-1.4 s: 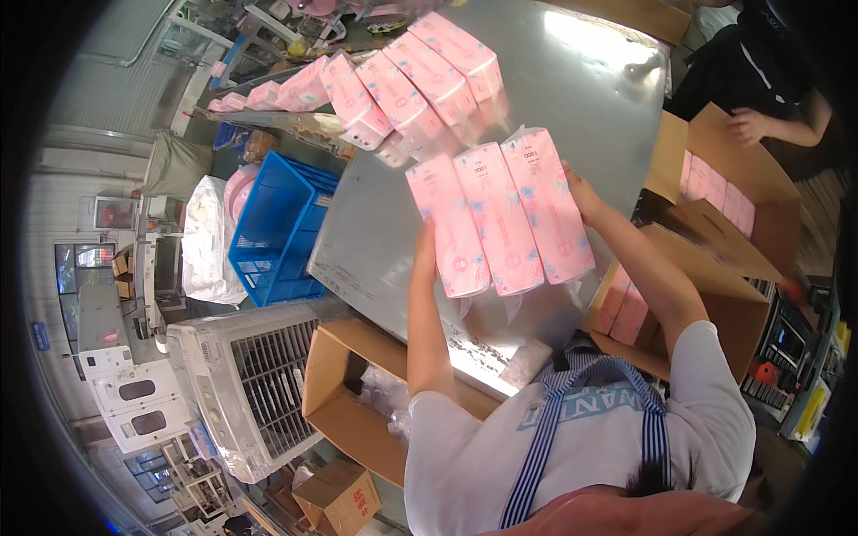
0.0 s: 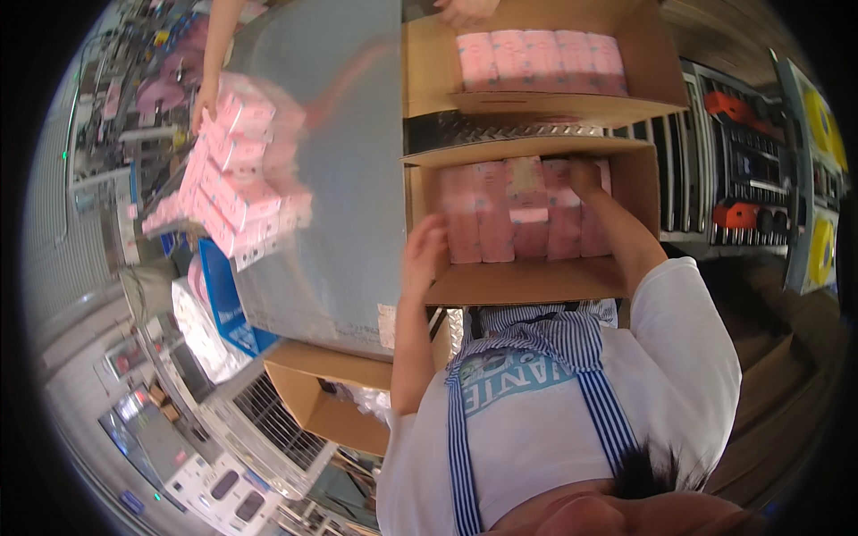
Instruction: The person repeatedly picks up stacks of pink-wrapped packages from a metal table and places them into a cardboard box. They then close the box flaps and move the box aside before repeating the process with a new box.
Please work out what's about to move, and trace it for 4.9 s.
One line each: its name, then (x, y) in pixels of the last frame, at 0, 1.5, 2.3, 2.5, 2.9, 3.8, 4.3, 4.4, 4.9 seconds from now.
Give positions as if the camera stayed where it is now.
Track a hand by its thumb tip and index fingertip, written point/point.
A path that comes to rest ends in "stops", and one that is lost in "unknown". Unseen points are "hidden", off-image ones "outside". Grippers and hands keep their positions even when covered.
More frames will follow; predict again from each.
three pink tissue packs: (560, 208) (534, 196) stops
five pink tissue packs: hidden hidden hidden hidden hidden (288, 261) (299, 261) (302, 262) (311, 316)
small clear plastic packet: hidden (362, 365) (429, 276) hidden hidden hidden hidden hidden hidden
left hand: (435, 232)/(434, 218) (362, 368)/(346, 365) (424, 255)/(409, 250) (337, 353)/(325, 365) (390, 397)/(388, 396) (327, 279)/(292, 274) (337, 296)/(308, 291) (330, 298)/(310, 304) (317, 351)/(314, 351)
right hand: (570, 182)/(574, 167) (422, 253)/(418, 249) (493, 214)/(497, 211) (495, 263)/(504, 257) (583, 261)/(591, 256) (273, 162)/(245, 181) (237, 182)/(215, 159) (255, 182)/(229, 160) (299, 263)/(285, 261)

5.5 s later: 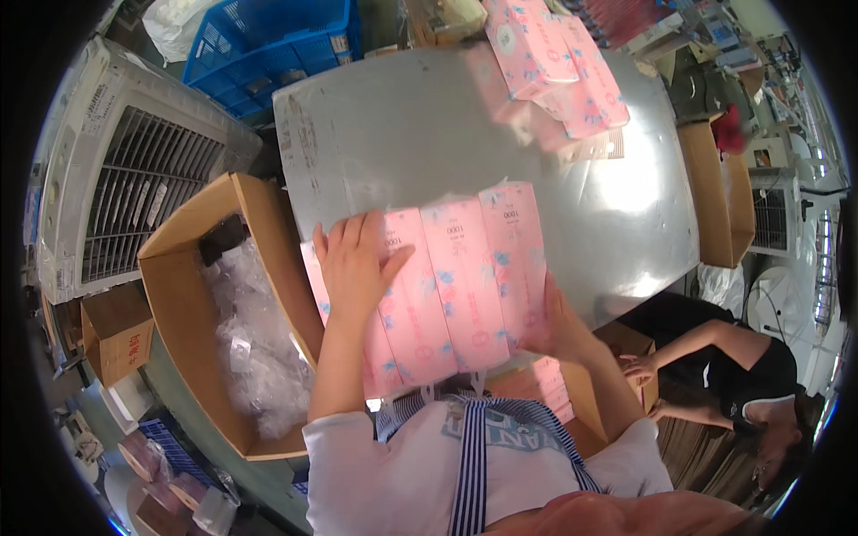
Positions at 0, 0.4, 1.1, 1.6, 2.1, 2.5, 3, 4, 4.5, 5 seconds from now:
brown cardboard box: (543, 395) (543, 395) (543, 395) (543, 395) (543, 395) (543, 395) (543, 395) (552, 418) (563, 433) (552, 441)
five pink tissue packs: (429, 288) (437, 282) (437, 274) (471, 269) (485, 346) (545, 421) (543, 414) (552, 420) (566, 428) hidden
left hand: (406, 251)/(373, 216) (336, 272)/(295, 250) (342, 284)/(338, 272) (350, 282)/(347, 272) (376, 241)/(394, 259) (564, 360)/(554, 361) (487, 415)/(511, 404) (515, 340)/(514, 321) (540, 413)/(546, 395) (525, 390)/(524, 371)
right hand: (533, 315)/(550, 259) (551, 109)/(596, 91) (602, 161)/(610, 162) (593, 234)/(586, 226) (585, 364)/(561, 354) (581, 449)/(571, 447) (515, 446)/(540, 433) (566, 462)/(573, 459) (543, 460)/(550, 445) (551, 454)/(566, 455)

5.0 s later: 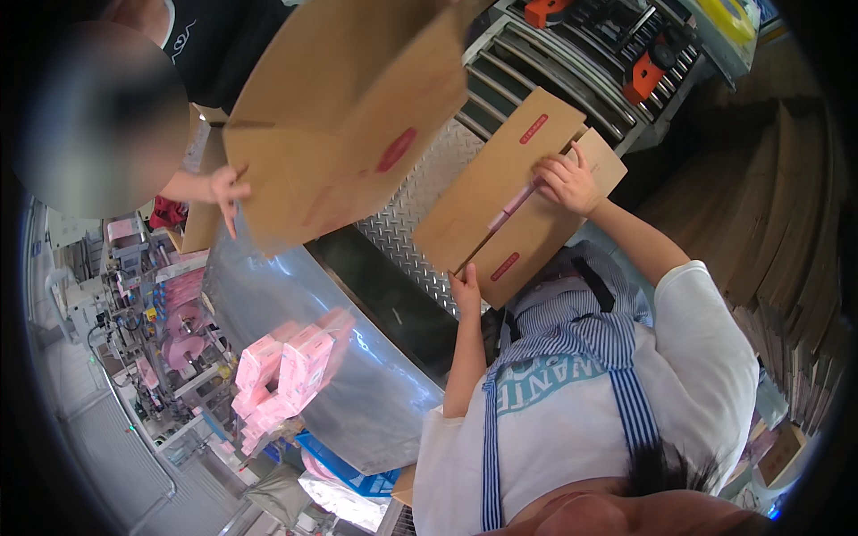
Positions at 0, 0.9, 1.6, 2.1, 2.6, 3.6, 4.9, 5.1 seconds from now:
brown cardboard box: (520, 198) (582, 51) (601, 20) (656, 27) hidden hidden hidden hidden
brown cardboard box: hidden hidden hidden hidden hidden (517, 276) (497, 244) (491, 242)
left hand: (470, 263)/(460, 259) (534, 99)/(491, 105) (540, 228)/(515, 217) (495, 297)/(492, 292) (507, 238)/(507, 239) (437, 333)/(424, 335) (459, 268)/(456, 256) (464, 292)/(466, 279)
right hand: (542, 186)/(536, 163) (581, 45)/(587, 26) (615, 63)/(613, 39) (694, 162)/(708, 138) unknown

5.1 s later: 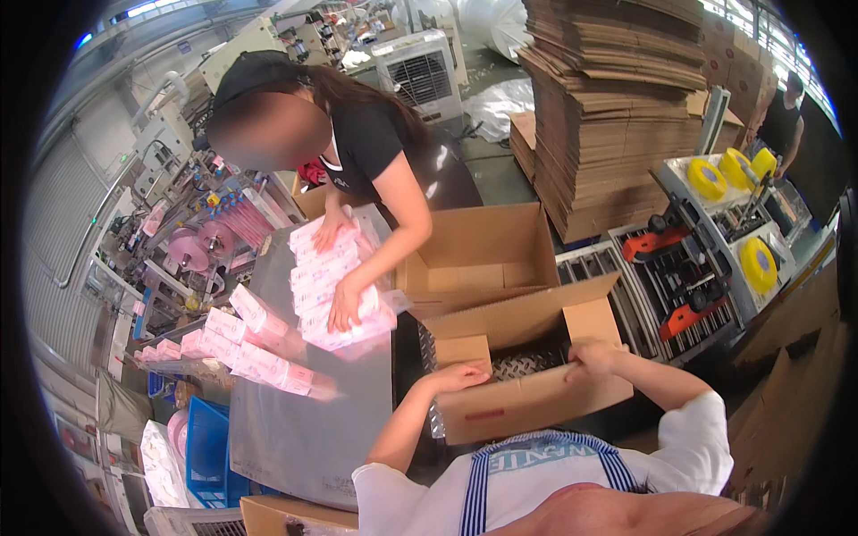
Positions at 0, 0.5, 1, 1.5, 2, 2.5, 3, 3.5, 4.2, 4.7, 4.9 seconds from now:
brown cardboard box: (526, 362) (523, 371) (570, 361) (483, 377) (530, 384) (493, 368) stops
two pink tissue packs: hidden hidden hidden hidden (302, 382) (341, 380) (339, 398) (459, 383) (445, 389) stops
three pink tissue packs: hidden hidden hidden hidden hidden hidden hidden hidden hidden (241, 335) (254, 360)
left hand: (488, 379)/(490, 378) (478, 380)/(461, 356) (474, 367)/(481, 371) (403, 379)/(392, 374) (434, 406)/(429, 398) (329, 364)/(324, 360) (310, 416)/(310, 410) (417, 378)/(423, 372) (323, 369)/(317, 364) (268, 356)/(265, 350) (278, 387)/(267, 376)
right hand: (569, 378)/(575, 362) (571, 330)/(572, 337) (655, 338)/(654, 348) (543, 371)/(538, 344) (620, 340)/(617, 335) (422, 362)/(414, 331) (344, 384)/(351, 373) (479, 350)/(482, 359) (443, 399)/(447, 400) (282, 319)/(275, 315) (312, 343)/(310, 339)

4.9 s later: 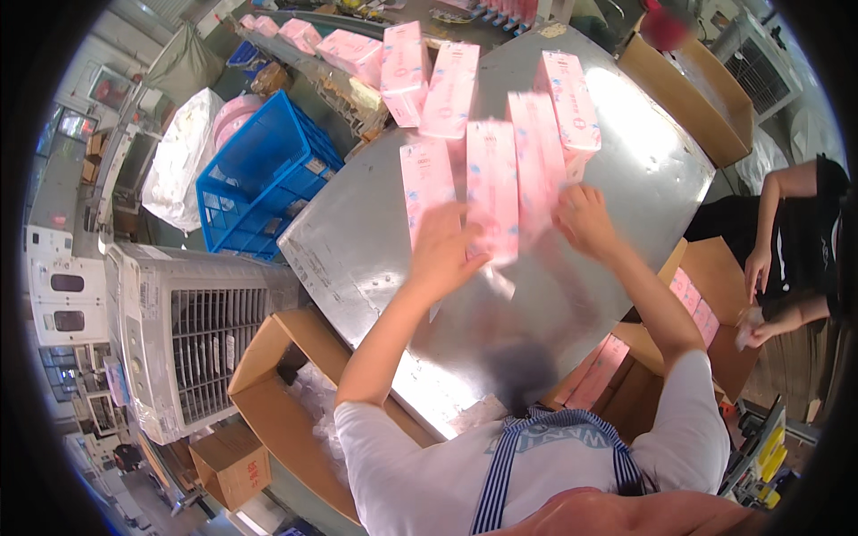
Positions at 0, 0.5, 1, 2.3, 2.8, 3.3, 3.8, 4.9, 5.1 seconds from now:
three pink tissue packs: (489, 188) (516, 253) (594, 388) (623, 390) (635, 397) stops
two pink tissue packs: hidden hidden hidden hidden hidden hidden hidden (569, 202) (554, 181)
small clear plastic packet: hidden hidden hidden hidden (367, 437) (557, 413) (621, 397) hidden hidden
left hand: (477, 242)/(474, 213) (425, 232)/(439, 236) (501, 403)/(505, 366) (367, 419)/(350, 413) (391, 437)/(383, 429) (562, 428)/(560, 384) (615, 407)/(614, 392) (551, 363)/(554, 339) (551, 236)/(577, 199)
right hand: (560, 221)/(560, 212) (585, 233)/(576, 225) (591, 407)/(616, 374) (605, 374)/(612, 354) (600, 379)/(598, 374) (558, 426)/(560, 397) (630, 405)/(625, 394) (596, 434)/(595, 425) (592, 406)/(593, 397)

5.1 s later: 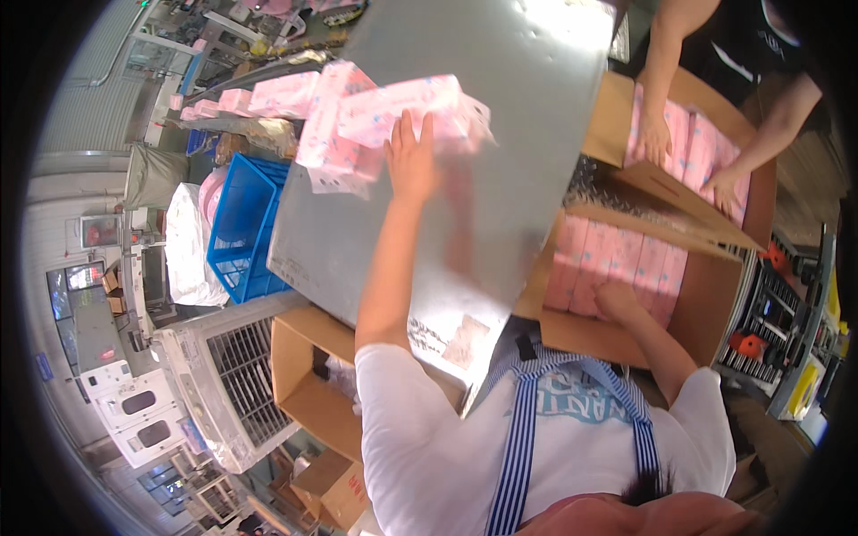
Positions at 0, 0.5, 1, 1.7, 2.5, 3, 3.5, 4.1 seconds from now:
two pink tissue packs: (395, 114) (413, 122) (446, 179) (613, 288) (585, 272) stops
three pink tissue packs: hidden hidden hidden hidden (412, 86) (480, 146) (467, 159) (456, 191)
left hand: (435, 157)/(429, 114) (374, 134)/(339, 105) (436, 220)/(414, 187) (580, 308)/(574, 253) (403, 96)/(388, 56) (356, 140)/(334, 101) (346, 117)/(306, 113) (390, 205)/(399, 200)
right hand: (600, 302)/(599, 292) (478, 185)/(485, 133) (487, 203)/(494, 157) (634, 313)/(645, 295) (622, 263)/(628, 242) (500, 180)/(501, 128) (495, 169)/(513, 127) (503, 112)/(485, 134)

